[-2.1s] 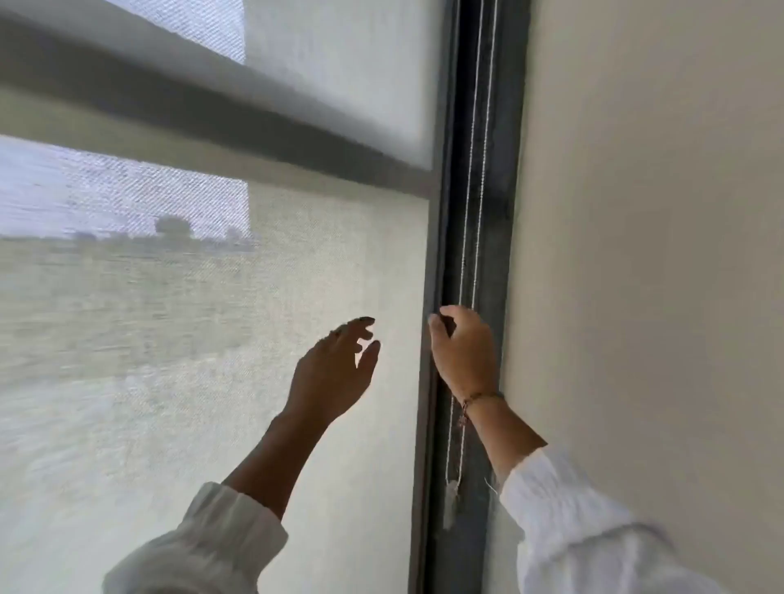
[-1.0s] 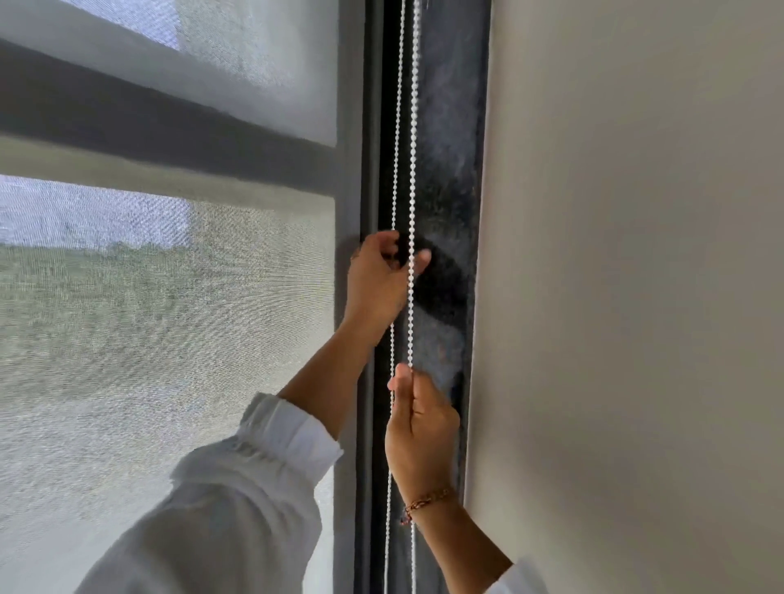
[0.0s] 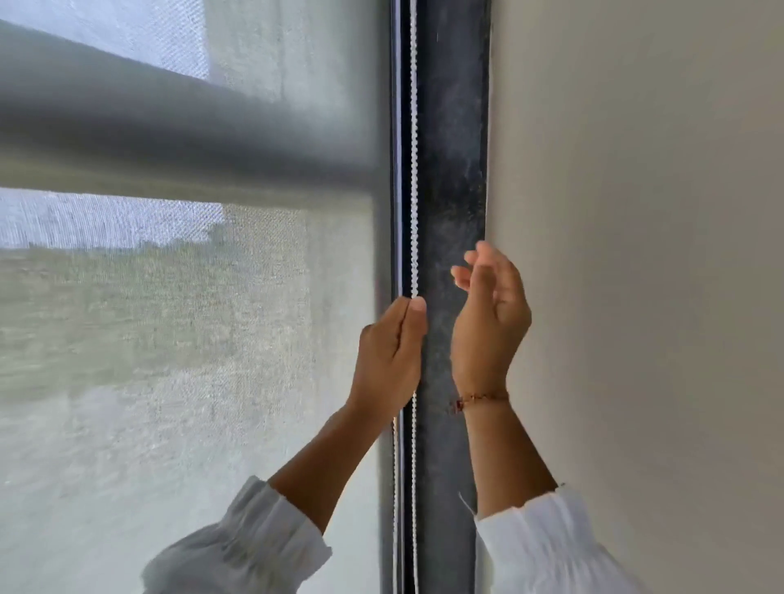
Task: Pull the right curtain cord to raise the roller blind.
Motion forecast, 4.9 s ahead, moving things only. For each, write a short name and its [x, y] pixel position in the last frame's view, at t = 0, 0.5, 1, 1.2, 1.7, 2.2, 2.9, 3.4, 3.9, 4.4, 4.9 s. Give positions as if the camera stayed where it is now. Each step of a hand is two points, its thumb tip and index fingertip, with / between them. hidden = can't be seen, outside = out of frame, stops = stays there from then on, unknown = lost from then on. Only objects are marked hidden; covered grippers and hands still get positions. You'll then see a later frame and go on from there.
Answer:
white beaded cord loop: [414, 294] [592, 299] [627, 156] [622, 209] [725, 358] [771, 259] [730, 297] [735, 427] [737, 429] [695, 344] [718, 482]
grey mesh roller blind: [194, 294] [190, 407] [152, 326] [177, 317] [209, 377] [222, 484] [180, 492] [187, 470] [179, 489] [196, 563] [204, 533]
left hand: [423, 300]/[420, 338] [552, 313]/[567, 369] [456, 303]/[500, 351] [457, 272]/[442, 256] [658, 83]/[702, 148] [665, 266]/[720, 342] [575, 260]/[545, 262] [711, 136]/outside [630, 481]/[696, 554] [559, 343]/[573, 329] [657, 158]/[731, 185]
right hand: [485, 256]/[478, 240] [532, 147]/[494, 156] [572, 173]/[517, 206] [586, 223]/[549, 270] [665, 511]/[551, 529] [674, 287]/[599, 292] [700, 271]/[634, 269] [565, 477]/[527, 506] [679, 200]/[623, 216] [677, 269]/[624, 283] [567, 504]/[544, 543]

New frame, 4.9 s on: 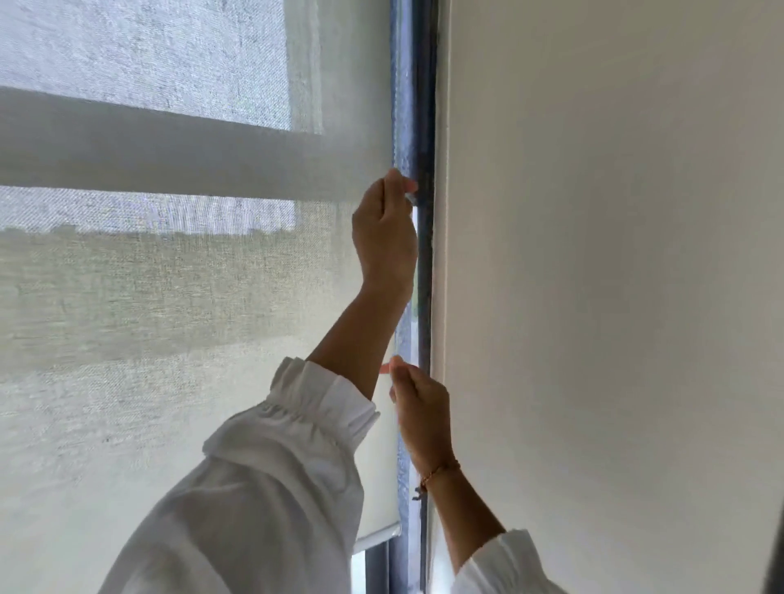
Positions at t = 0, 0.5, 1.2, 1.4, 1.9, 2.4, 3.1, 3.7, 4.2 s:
white beaded cord loop: [402, 318] [409, 299] [414, 287] [408, 301] [449, 242] [441, 247] [392, 294] [409, 249] [428, 229]
grey mesh roller blind: [196, 288] [174, 283] [192, 239] [192, 228] [183, 192] [183, 174] [157, 134] [149, 92] [132, 48]
left hand: [392, 174]/[422, 186] [403, 331]/[426, 345] [368, 198]/[404, 200] [408, 144]/[437, 160] [446, 260]/[469, 280] [401, 306]/[427, 313] [381, 185]/[394, 225] [405, 292]/[433, 331] [414, 70]/[446, 75]
right hand: [395, 359]/[374, 373] [436, 189]/[416, 196] [413, 310]/[393, 321] [408, 360]/[387, 368] [479, 179]/[453, 182] [455, 204]/[430, 211] [433, 290]/[402, 295] [437, 127]/[409, 133] [432, 262]/[410, 265]

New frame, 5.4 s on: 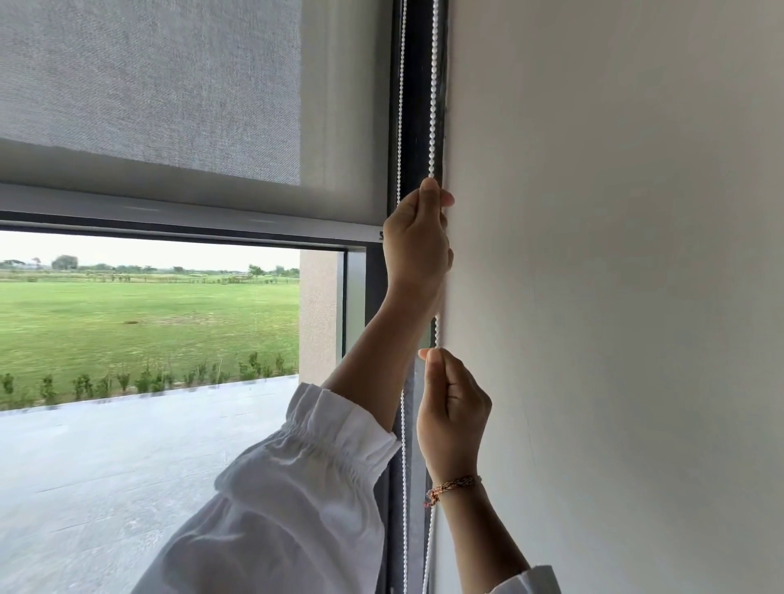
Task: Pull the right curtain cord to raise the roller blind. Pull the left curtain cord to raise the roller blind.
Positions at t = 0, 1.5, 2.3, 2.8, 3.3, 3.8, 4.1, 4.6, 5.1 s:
white beaded cord loop: [436, 321] [424, 325] [411, 308] [400, 283] hidden hidden hidden hidden hidden
grey mesh roller blind: [196, 116] [184, 102] [180, 99] [180, 99] [180, 99] [180, 99] hidden hidden hidden
left hand: [427, 183]/[452, 208] [408, 189]/[437, 213] [408, 230]/[415, 233] [296, 281]/[291, 263] unknown
right hand: [441, 351]/[420, 352] [420, 355]/[411, 379] [418, 334]/[405, 343] [349, 353]/[363, 333] unknown

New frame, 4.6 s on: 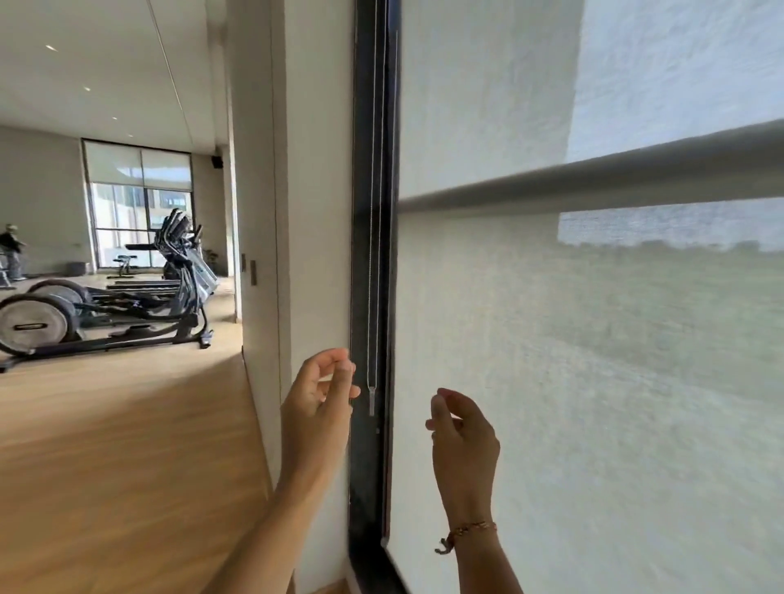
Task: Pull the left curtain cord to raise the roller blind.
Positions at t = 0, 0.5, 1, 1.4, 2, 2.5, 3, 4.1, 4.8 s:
white beaded cord loop: [376, 208] [376, 208] [376, 208] [392, 259] [419, 250] [417, 245] [408, 263] [377, 256] [370, 265]
grey mesh roller blind: [588, 294] [588, 294] [588, 294] [420, 239] [409, 239] [376, 242] [384, 243] [342, 239] [342, 241]
left hand: [347, 361]/[353, 352] [352, 287]/[355, 282] [364, 248]/[367, 242] [375, 220]/[381, 218] [371, 224]/[378, 231] [353, 242]/[358, 253] [357, 276]/[363, 289] [300, 191]/[300, 208] [316, 257]/[314, 267]
right hand: [437, 400]/[432, 390] [377, 300]/[371, 303] [378, 268]/[385, 267] [370, 265]/[369, 277] [377, 265]/[373, 269] [373, 222]/[370, 219] [359, 212]/[352, 218] [331, 242]/[328, 246] [313, 213]/[306, 215]

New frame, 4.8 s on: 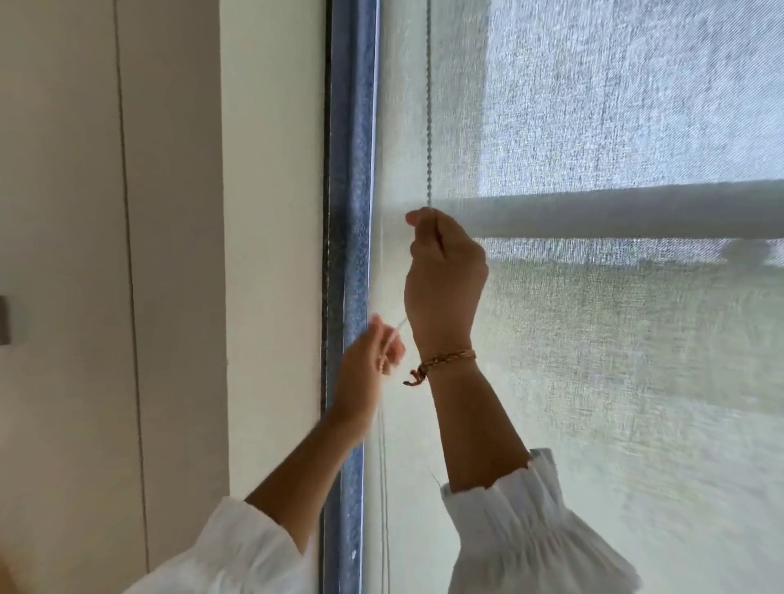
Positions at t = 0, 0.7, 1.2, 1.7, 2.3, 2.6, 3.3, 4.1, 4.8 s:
white beaded cord loop: [407, 312] [342, 279] [299, 301] [312, 304] [281, 289] [285, 257] [307, 309] [285, 309] [285, 315]
grey mesh roller blind: [576, 294] [523, 299] [486, 311] [478, 306] [474, 280] [478, 277] [476, 273] [472, 256] [462, 212]
left hand: [377, 317]/[396, 342] [322, 94]/[323, 121] [315, 324]/[315, 357] [266, 249]/[293, 242] [275, 135]/[293, 159] [297, 259]/[310, 280] [282, 306]/[321, 314] [270, 165]/[274, 201] [299, 372]/[292, 407]
right hand: [430, 219]/[402, 223] [341, 321]/[323, 324] [316, 202]/[305, 204] [315, 199]/[307, 191] [298, 338]/[294, 335] [346, 282]/[342, 274] [324, 232]/[299, 236] [306, 345]/[293, 350] [306, 217]/[287, 223]

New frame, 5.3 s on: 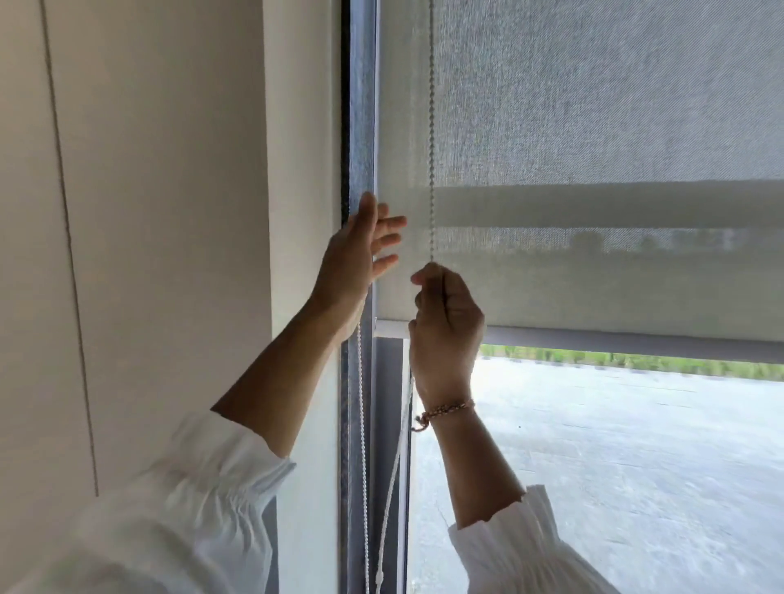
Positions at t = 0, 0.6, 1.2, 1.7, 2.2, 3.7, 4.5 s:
white beaded cord loop: [431, 263] [408, 275] [423, 295] [395, 277] [406, 278] [402, 285] [412, 250]
grey mesh roller blind: [582, 175] [600, 126] [611, 87] [620, 72] [618, 64] [577, 73] [704, 47]
left hand: [367, 200]/[394, 210] [394, 182]/[409, 232] [424, 333]/[416, 382] [381, 337]/[388, 375] [395, 364]/[404, 396] [398, 382]/[398, 420] [445, 317]/[417, 300]
right hand: [429, 273]/[410, 280] [432, 321]/[399, 333] [421, 158]/[402, 153] [403, 168]/[388, 162] [402, 207]/[387, 207] [408, 212]/[391, 212] [483, 251]/[471, 246]

